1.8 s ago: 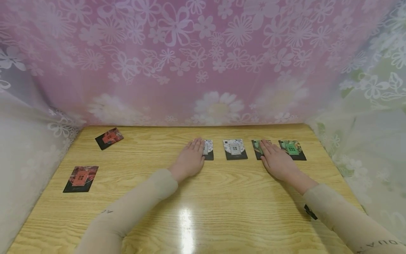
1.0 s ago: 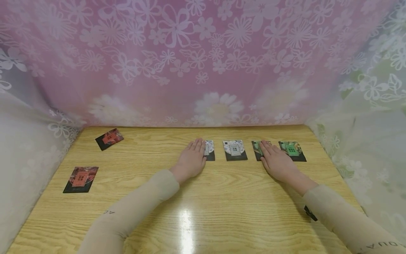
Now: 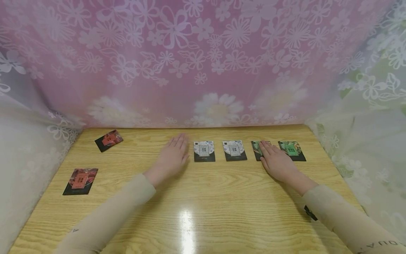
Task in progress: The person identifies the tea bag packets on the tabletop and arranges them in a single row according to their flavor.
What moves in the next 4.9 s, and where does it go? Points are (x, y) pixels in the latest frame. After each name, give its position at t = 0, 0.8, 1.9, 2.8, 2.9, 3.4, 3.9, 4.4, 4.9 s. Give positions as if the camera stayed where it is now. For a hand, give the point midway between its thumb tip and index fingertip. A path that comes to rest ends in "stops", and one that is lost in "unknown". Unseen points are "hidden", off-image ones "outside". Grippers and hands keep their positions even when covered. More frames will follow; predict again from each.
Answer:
red and black tea bag packet: (81, 181) (81, 181) (82, 181) (112, 167) (117, 165) (142, 155) (163, 150) (172, 149) (172, 150)
left hand: (193, 146) (141, 158) (94, 175) (124, 165) (129, 164) (152, 155) (172, 150) (182, 148) (179, 147)

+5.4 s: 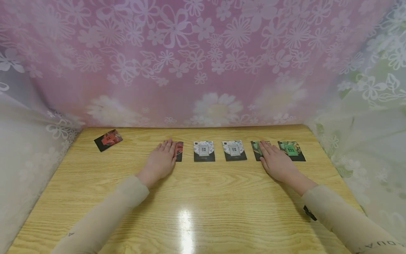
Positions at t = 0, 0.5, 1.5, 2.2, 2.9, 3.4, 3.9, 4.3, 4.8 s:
red and black tea bag packet: (108, 140) (108, 140) (108, 140) (108, 140) (108, 140) (112, 143) (121, 149) (133, 152) (138, 154)

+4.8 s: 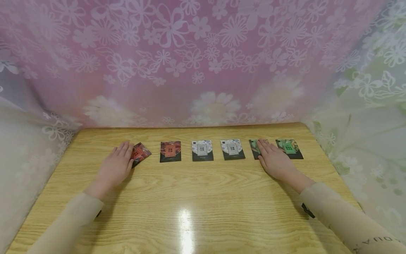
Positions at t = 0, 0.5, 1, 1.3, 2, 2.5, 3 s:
left hand: (139, 152) (143, 155) (144, 154) (146, 152) stops

